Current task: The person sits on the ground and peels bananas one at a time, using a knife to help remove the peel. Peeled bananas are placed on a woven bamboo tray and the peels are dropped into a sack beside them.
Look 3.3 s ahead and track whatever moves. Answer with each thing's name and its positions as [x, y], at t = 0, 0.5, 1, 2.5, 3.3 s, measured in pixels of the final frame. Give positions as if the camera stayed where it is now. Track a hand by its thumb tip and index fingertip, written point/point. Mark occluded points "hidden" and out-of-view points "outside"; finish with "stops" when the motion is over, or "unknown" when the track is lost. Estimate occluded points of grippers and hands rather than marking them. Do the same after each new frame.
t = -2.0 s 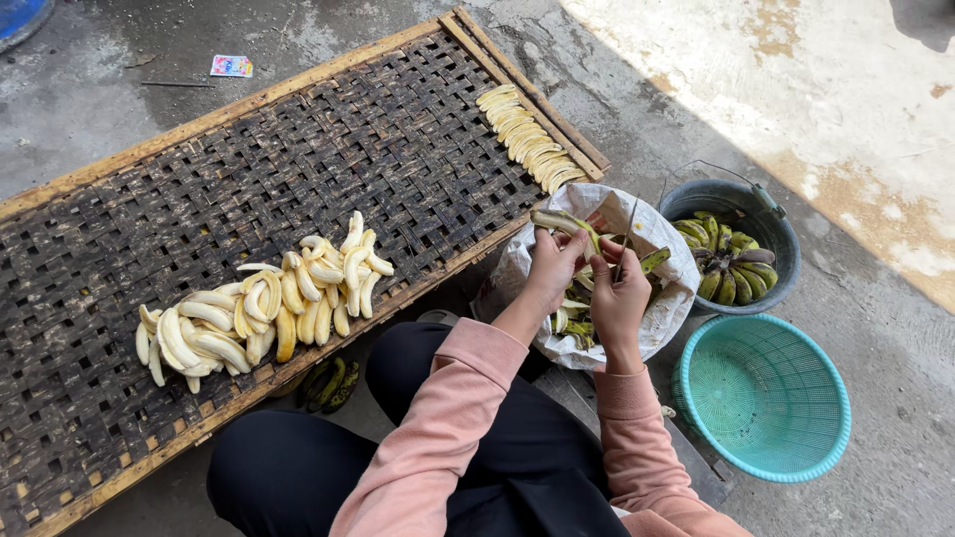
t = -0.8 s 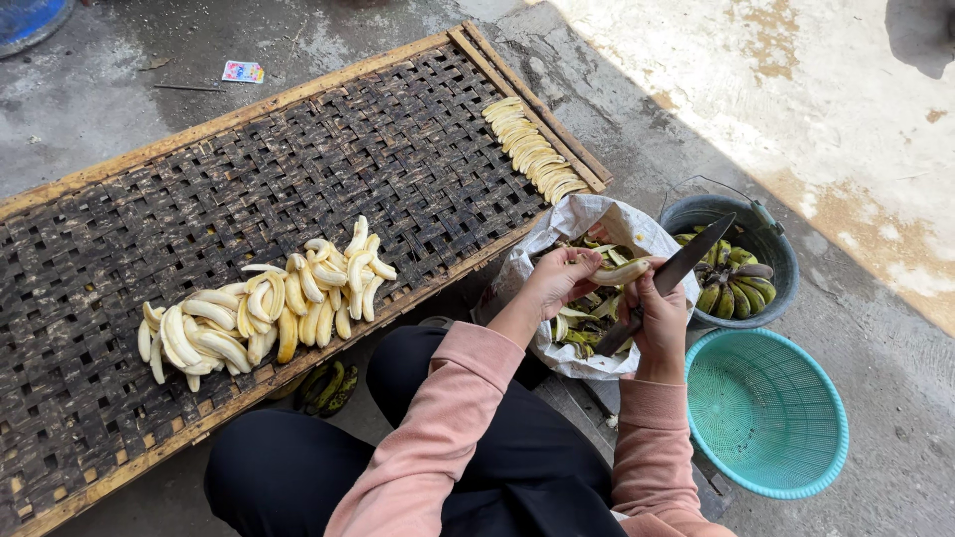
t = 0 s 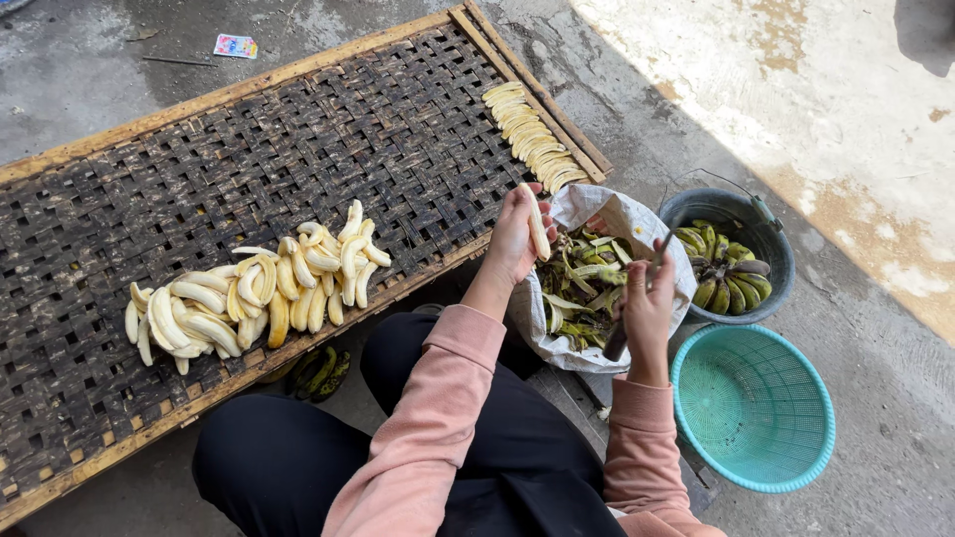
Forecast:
knife with dark handle: [643, 289] [516, 264] [508, 263] hidden [557, 226]
small banana: [534, 221] [498, 221] [494, 229] [382, 277] [304, 254]
left hand: [524, 191]/[539, 188] [459, 183]/[481, 177] [451, 183]/[468, 179] [354, 253]/[370, 247] [293, 250]/[266, 229]
right hand: [642, 265]/[652, 243] [523, 285]/[520, 243] [517, 280]/[509, 240] [389, 284]/[368, 257] [561, 248]/[578, 202]

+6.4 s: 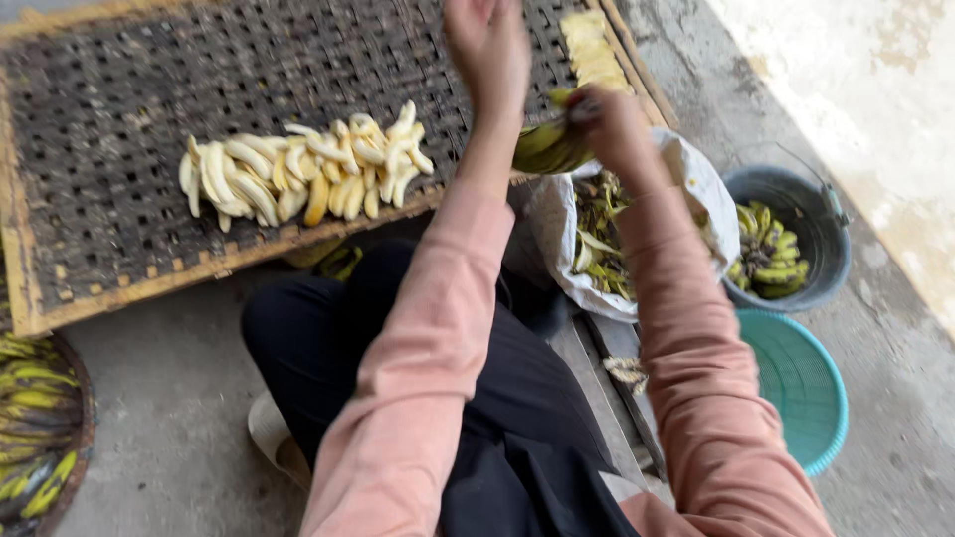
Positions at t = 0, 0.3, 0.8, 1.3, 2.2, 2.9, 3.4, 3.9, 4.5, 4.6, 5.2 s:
knife with dark handle: hidden hidden [587, 222] [642, 278] [618, 171] [645, 170] [663, 259] [660, 184] [717, 188] [730, 193] [646, 202]
bunch of green bananas: [555, 140] [466, 117] [463, 148] [459, 153] [456, 143] stops
small banana: hidden hidden hidden [491, 124] [605, 186] [618, 168] [549, 132] [611, 176] [629, 205] [613, 194] [602, 172]
left hand: [492, 14]/outside [439, 129]/[426, 130] [526, 150]/[491, 117] [483, 119]/[481, 112] [614, 199]/[622, 165] [609, 179]/[626, 152] [543, 128]/[547, 113] [599, 171]/[613, 173] [625, 221]/[639, 193] [616, 208]/[622, 184] [596, 147]/[621, 140]
right hand: [581, 118]/[566, 93] [480, 139]/[472, 107] [554, 221]/[565, 198] [626, 257]/[633, 246] [614, 189]/[648, 148] [647, 172]/[646, 164] [691, 231]/[667, 232] [636, 178]/[634, 179] [687, 185]/[686, 191] [698, 190]/[697, 198] [614, 205]/[619, 196]

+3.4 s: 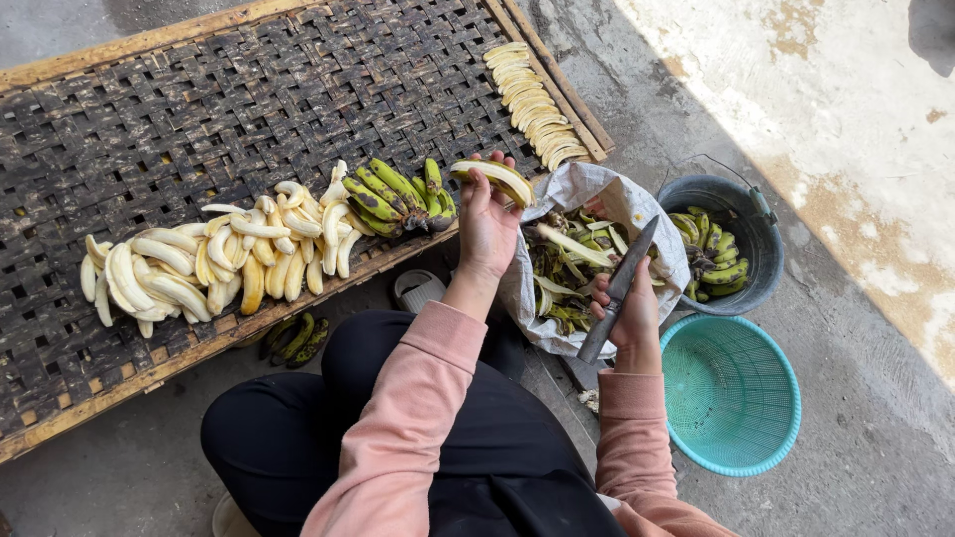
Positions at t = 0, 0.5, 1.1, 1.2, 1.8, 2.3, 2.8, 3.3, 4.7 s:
knife with dark handle: [621, 283] [609, 219] [664, 220] [676, 221] [597, 235] [620, 243] [529, 256] [510, 250] [488, 168]
small banana: [492, 178] [561, 213] [582, 241] [565, 228] [552, 213] [525, 227] [503, 225] [496, 219] [448, 200]
left hand: [486, 176]/[487, 158] [547, 208]/[561, 207] [581, 259]/[589, 225] [570, 243]/[571, 215] [542, 190]/[565, 179] [511, 169]/[523, 170] [472, 184]/[493, 179] [468, 182]/[487, 176] [473, 176]/[475, 178]
right hand: [643, 254]/[621, 256] [585, 215]/[583, 215] [635, 219]/[635, 224] [646, 221]/[646, 227] [567, 241]/[571, 230] [603, 263]/[603, 252] [545, 277]/[540, 237] [525, 278]/[516, 239] [497, 196]/[509, 139]

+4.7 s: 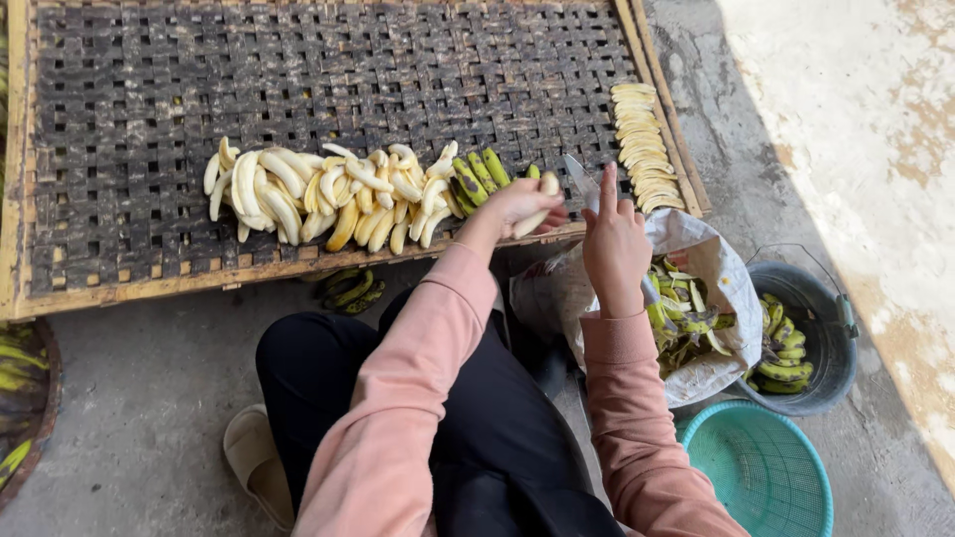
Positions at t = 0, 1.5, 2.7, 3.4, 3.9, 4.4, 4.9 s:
knife with dark handle: [586, 188] [819, 352] [750, 431] [757, 396] [690, 277] [706, 301] [726, 354]
white sack of peels: [664, 307] [684, 297] [658, 296] stops
small banana: [537, 206] [337, 166] stops
small banana: [532, 177] [532, 177] [533, 172] [554, 161] [663, 242] [684, 274] [675, 225]
left hand: [566, 192]/[566, 194] [594, 230]/[606, 233] [562, 159]/[559, 154] [553, 136]/[557, 149] [639, 244]/[667, 226] [662, 287]/[694, 278] [655, 249]/[659, 207]
right hand: [585, 217]/[616, 167] [773, 320]/[776, 320] [759, 391]/[787, 391] [748, 373]/[772, 362] [687, 304]/[721, 268] [718, 314]/[697, 300] [755, 333]/[724, 336]

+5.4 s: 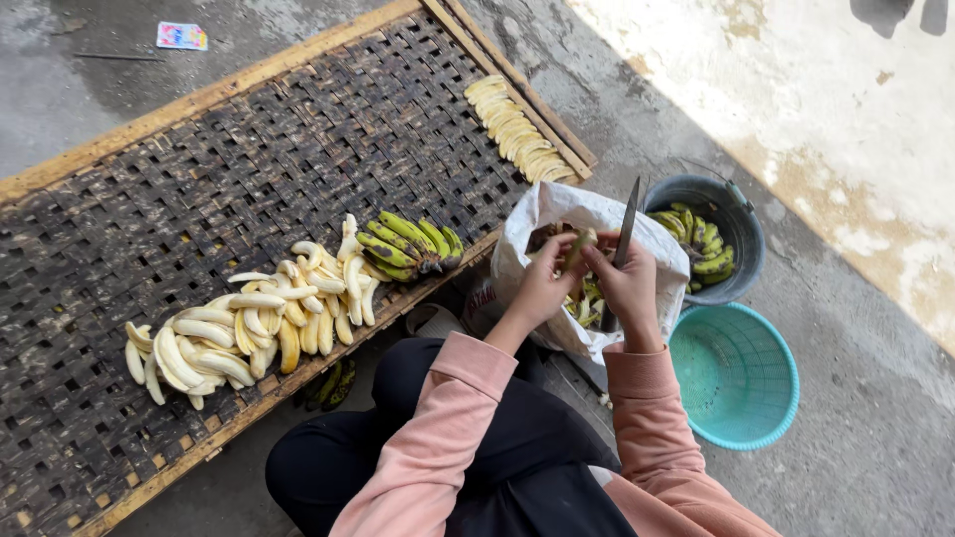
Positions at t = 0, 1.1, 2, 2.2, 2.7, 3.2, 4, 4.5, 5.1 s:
knife with dark handle: [624, 242] [605, 226] [628, 246] [638, 245] [588, 234] [598, 220] [643, 230] [540, 261] [528, 269]
small banana: [576, 251] [575, 241] [591, 233] [599, 230] [563, 223] [567, 226] [527, 225] [506, 232] [504, 235]
left hand: [582, 263]/[574, 236] [581, 229]/[573, 217] [574, 232]/[565, 200] [584, 243]/[577, 209] [574, 225]/[568, 211] [570, 221]/[578, 207] [501, 202]/[509, 193] [478, 205]/[496, 195] [482, 209]/[494, 200]
right hand: [588, 248]/[594, 236] [588, 215]/[589, 211] [608, 229]/[608, 224] [612, 229]/[621, 219] [577, 244]/[594, 220] [587, 225]/[584, 213] [606, 241]/[614, 231] [555, 281]/[551, 241] [537, 286]/[526, 251]

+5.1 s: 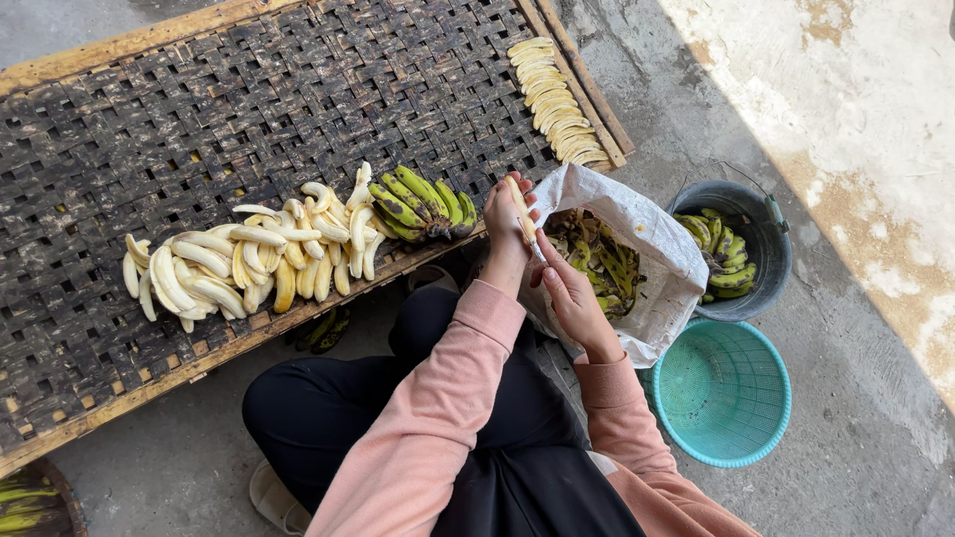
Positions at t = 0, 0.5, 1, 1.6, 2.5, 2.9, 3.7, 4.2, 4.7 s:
knife with dark handle: [537, 251] [540, 247] hidden hidden [620, 240] [642, 262] [636, 241] [633, 227] [605, 212]
small banana: [521, 210] [528, 215] [525, 233] [466, 236] hidden hidden hidden hidden hidden
small banana: hidden hidden [467, 209] [467, 209] [467, 209] [464, 197] [595, 215] [592, 207] [607, 214]
left hand: [503, 180]/[517, 172] [510, 183]/[522, 179] [511, 206]/[523, 198] [455, 199]/[471, 194] [410, 174]/[398, 147] [483, 197]/[479, 172] [589, 213]/[600, 197] [602, 215]/[592, 185] [592, 218]/[593, 192]
right hand: [544, 270]/[539, 232] [541, 259]/[541, 221] [531, 255]/[533, 212] [477, 248]/[479, 203] [611, 258]/[656, 222] [632, 278]/[677, 245] [633, 258]/[670, 213] [624, 243]/[652, 204] [600, 230]/[627, 204]

